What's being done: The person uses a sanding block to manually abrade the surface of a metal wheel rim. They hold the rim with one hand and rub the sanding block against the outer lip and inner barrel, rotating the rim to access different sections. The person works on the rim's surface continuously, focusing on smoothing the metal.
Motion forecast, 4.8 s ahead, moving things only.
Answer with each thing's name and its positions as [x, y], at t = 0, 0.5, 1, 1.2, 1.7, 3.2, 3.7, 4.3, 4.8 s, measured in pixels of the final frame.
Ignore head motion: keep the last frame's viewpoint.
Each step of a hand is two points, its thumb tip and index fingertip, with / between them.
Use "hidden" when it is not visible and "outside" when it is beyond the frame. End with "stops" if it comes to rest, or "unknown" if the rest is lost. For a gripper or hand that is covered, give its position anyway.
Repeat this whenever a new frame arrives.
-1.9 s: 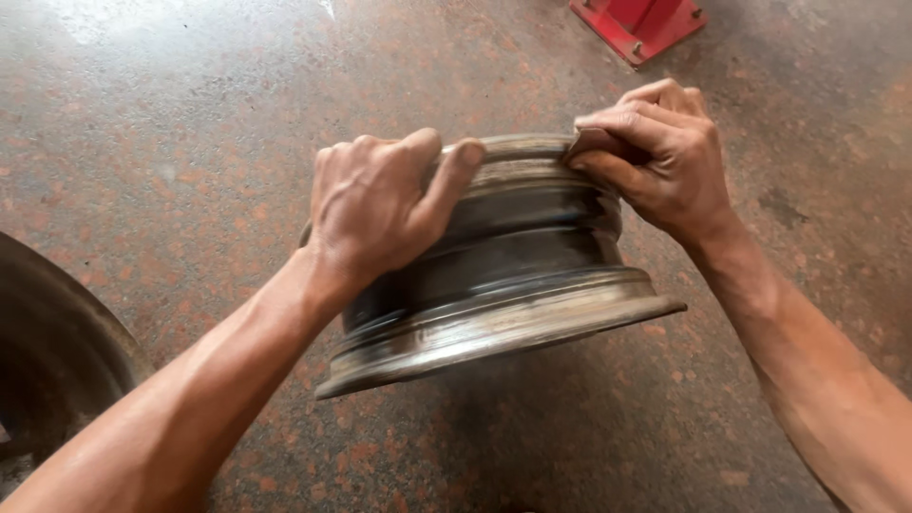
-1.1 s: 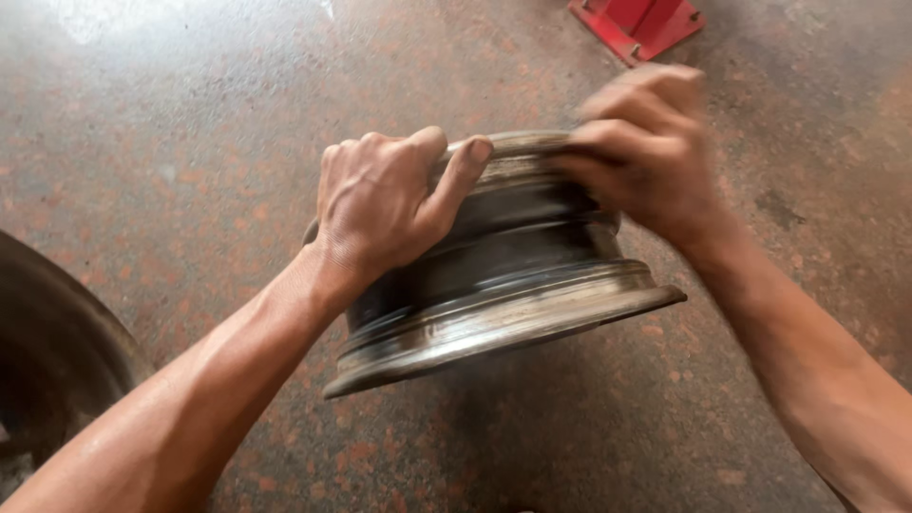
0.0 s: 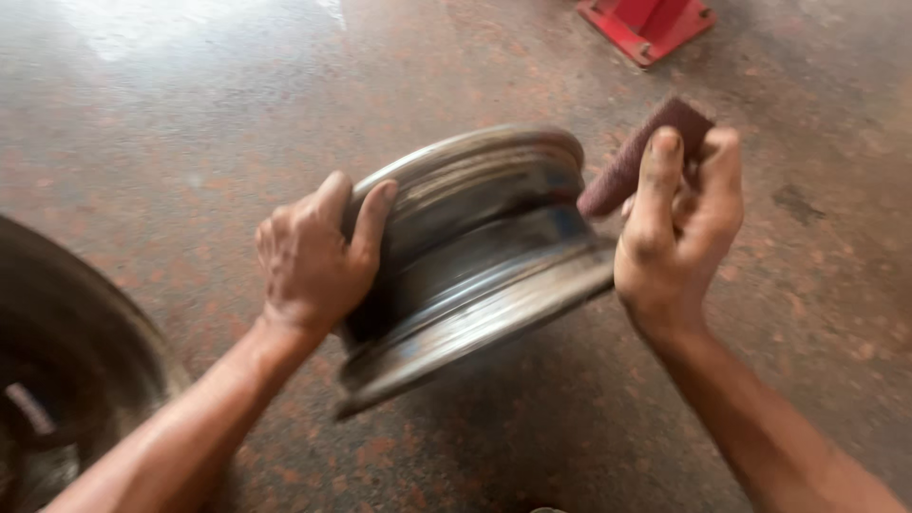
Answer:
black and silver wheel rim: [470, 262] [506, 228] [515, 203] [510, 213] [509, 222] [505, 240] [512, 226] [506, 237] [505, 239]
maroon sanding block: [641, 157] [489, 173] [453, 226] [459, 141] [454, 179] [453, 192] [467, 145] [457, 174] [439, 269]
left hand: [389, 187]/[359, 235] [434, 199]/[435, 238] [431, 125]/[435, 86] [425, 148]/[437, 110] [424, 157]/[436, 114] [426, 131]/[435, 84] [422, 139]/[434, 97] [418, 145]/[430, 107] [425, 142]/[438, 101]
right hand: [673, 138]/[652, 155] [505, 127]/[485, 146] [462, 164]/[459, 166] [463, 107]/[454, 122] [457, 115]/[448, 124] [464, 122]/[459, 149] [474, 114]/[462, 148] [460, 136]/[452, 169] [453, 194]/[436, 204]

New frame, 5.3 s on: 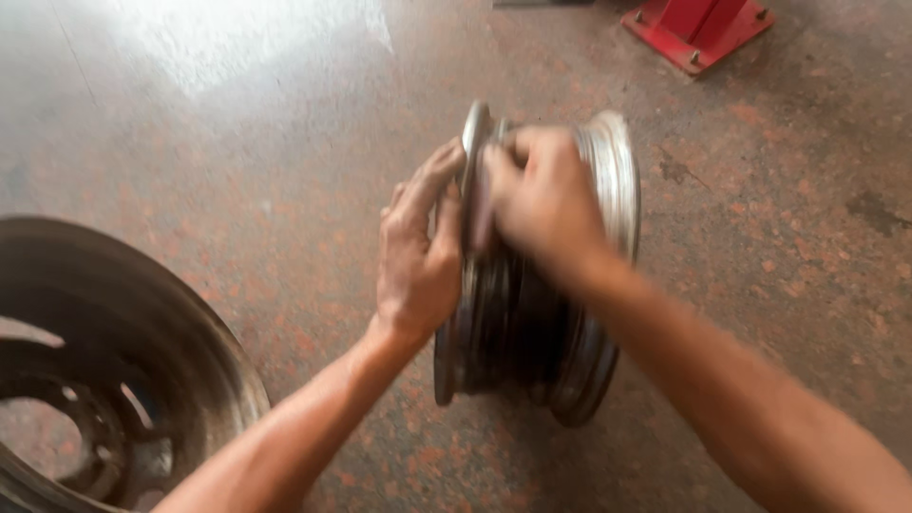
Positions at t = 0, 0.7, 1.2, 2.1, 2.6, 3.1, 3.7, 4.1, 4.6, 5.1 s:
black and silver wheel rim: [534, 264] [525, 278] [496, 269] [487, 269] [507, 292] [526, 292] [538, 302] [558, 293] [568, 287] [566, 288]
maroon sanding block: [482, 207] [465, 280] [530, 158] [580, 214] [610, 238] [590, 206] [546, 211] [540, 205] [582, 183] [658, 191]
left hand: [452, 195]/[461, 155] [441, 223]/[453, 180] [437, 236]/[421, 189] [384, 217]/[378, 243] [478, 210]/[457, 194] [507, 235]/[480, 205] [535, 290]/[485, 202] [560, 288]/[492, 206] [579, 281]/[528, 201] [569, 285]/[512, 208]
right hand: [487, 161]/[474, 184] [476, 198]/[475, 230] [518, 116]/[532, 127] [587, 173]/[565, 183] [612, 217]/[606, 208] [566, 214]/[572, 199] [530, 229]/[535, 204] [526, 218]/[533, 199] [567, 208]/[570, 188] [643, 197]/[638, 187]

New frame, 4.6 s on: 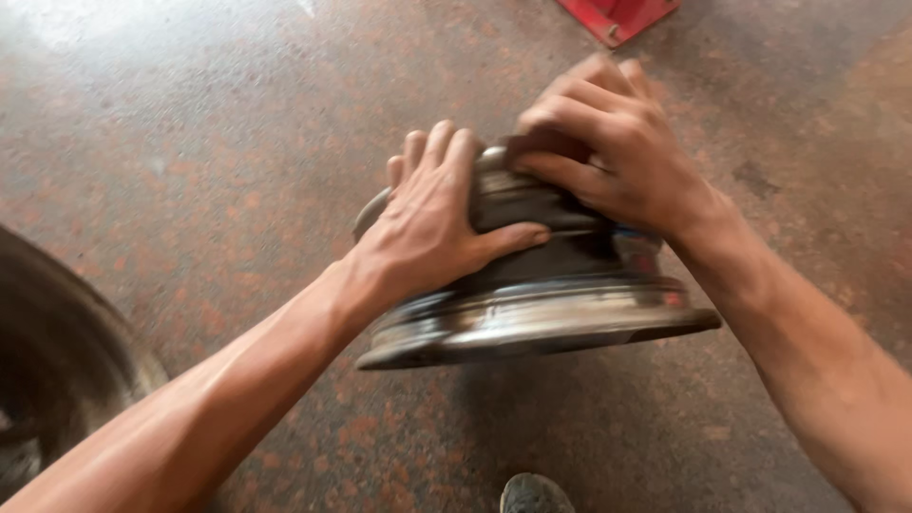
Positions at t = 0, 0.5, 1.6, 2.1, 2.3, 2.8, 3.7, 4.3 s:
maroon sanding block: [544, 147] [623, 158] [540, 154] [590, 148] [501, 154] [603, 157] [507, 173] [659, 162]
left hand: [540, 251]/[485, 164] [528, 255]/[468, 171] [541, 252]/[483, 176] [525, 246]/[475, 169] [529, 247]/[474, 173] [513, 251]/[463, 186] [519, 246]/[466, 179] [464, 258]/[417, 185]
right hand: [528, 173]/[532, 151] [609, 162]/[602, 152] [537, 178]/[533, 169] [571, 159]/[560, 156] [496, 173]/[493, 151] [559, 174]/[597, 148] [519, 168]/[539, 167] [625, 174]/[644, 168]

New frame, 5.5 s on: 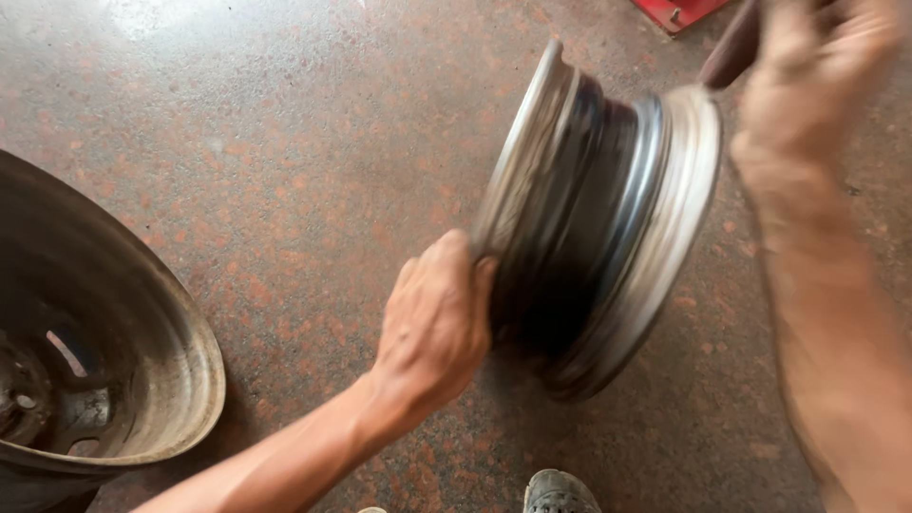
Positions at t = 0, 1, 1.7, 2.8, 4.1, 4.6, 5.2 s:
black and silver wheel rim: [587, 225] [592, 186] [596, 188] [582, 204] [572, 212] [573, 204] [569, 200]
maroon sanding block: [734, 46] [562, 105] [554, 155] [534, 182] [539, 149] [545, 90] [530, 151]
left hand: [482, 254]/[468, 272] [538, 86]/[549, 57] [529, 101]/[546, 72] [520, 111]/[517, 70] [511, 127]/[512, 88] [509, 136]/[506, 91] [504, 125]/[506, 85]
right hand: [739, 18]/[719, 39] [579, 60]/[566, 83] [566, 102]/[549, 122] [554, 130]/[554, 158] [550, 73]/[558, 107] [551, 36]/[548, 75] [542, 88]/[541, 120]

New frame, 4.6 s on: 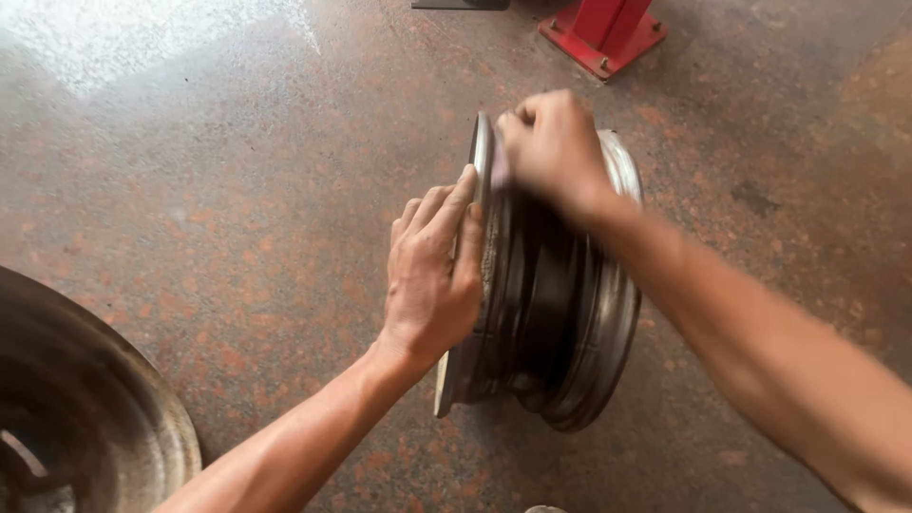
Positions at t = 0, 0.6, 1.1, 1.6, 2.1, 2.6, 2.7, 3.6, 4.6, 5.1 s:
black and silver wheel rim: [539, 274] [534, 273] [535, 277] [532, 287] [530, 287] [539, 278] [537, 275] [538, 275] [455, 292] [467, 299]
maroon sanding block: [500, 160] [492, 223] [500, 163] [508, 254] [510, 233] [503, 259] [495, 274] [501, 156] [537, 198] [461, 197]
left hand: [470, 216]/[463, 170] [465, 209]/[462, 166] [465, 235]/[464, 187] [464, 243]/[460, 191] [465, 262]/[459, 210] [474, 218]/[471, 174] [474, 206]/[473, 164] [476, 231]/[468, 180] [346, 218]/[351, 212] [410, 241]/[387, 216]
right hand: [499, 112]/[500, 146] [497, 166]/[499, 192] [494, 114]/[496, 156] [497, 182]/[526, 204] [512, 173]/[533, 187] [506, 202]/[505, 224] [501, 240]/[497, 267] [495, 111]/[498, 145] [534, 216]/[516, 177] [465, 218]/[447, 194]

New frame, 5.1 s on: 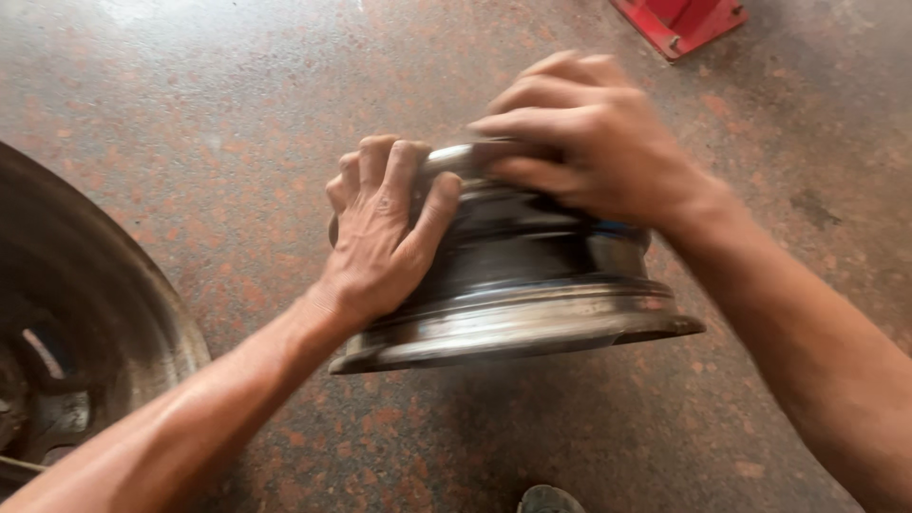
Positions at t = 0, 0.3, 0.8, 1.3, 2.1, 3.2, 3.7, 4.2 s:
black and silver wheel rim: [506, 259] [528, 248] [546, 250] [532, 246] [539, 246] [542, 244] [535, 235] [538, 244]
maroon sanding block: [513, 151] [635, 146] [574, 142] [646, 144] [651, 151] [670, 156] [670, 153] [545, 154]
left hand: [455, 192]/[432, 165] [547, 247]/[499, 142] [576, 240]/[534, 135] [552, 224]/[513, 139] [520, 231]/[487, 148] [521, 232]/[487, 157] stops
right hand: [514, 175]/[500, 146] [598, 164]/[615, 79] [568, 168]/[602, 44] [621, 167]/[678, 47] [612, 161]/[672, 50] [632, 153]/[644, 152] [633, 156]/[646, 158] [548, 149]/[568, 149]

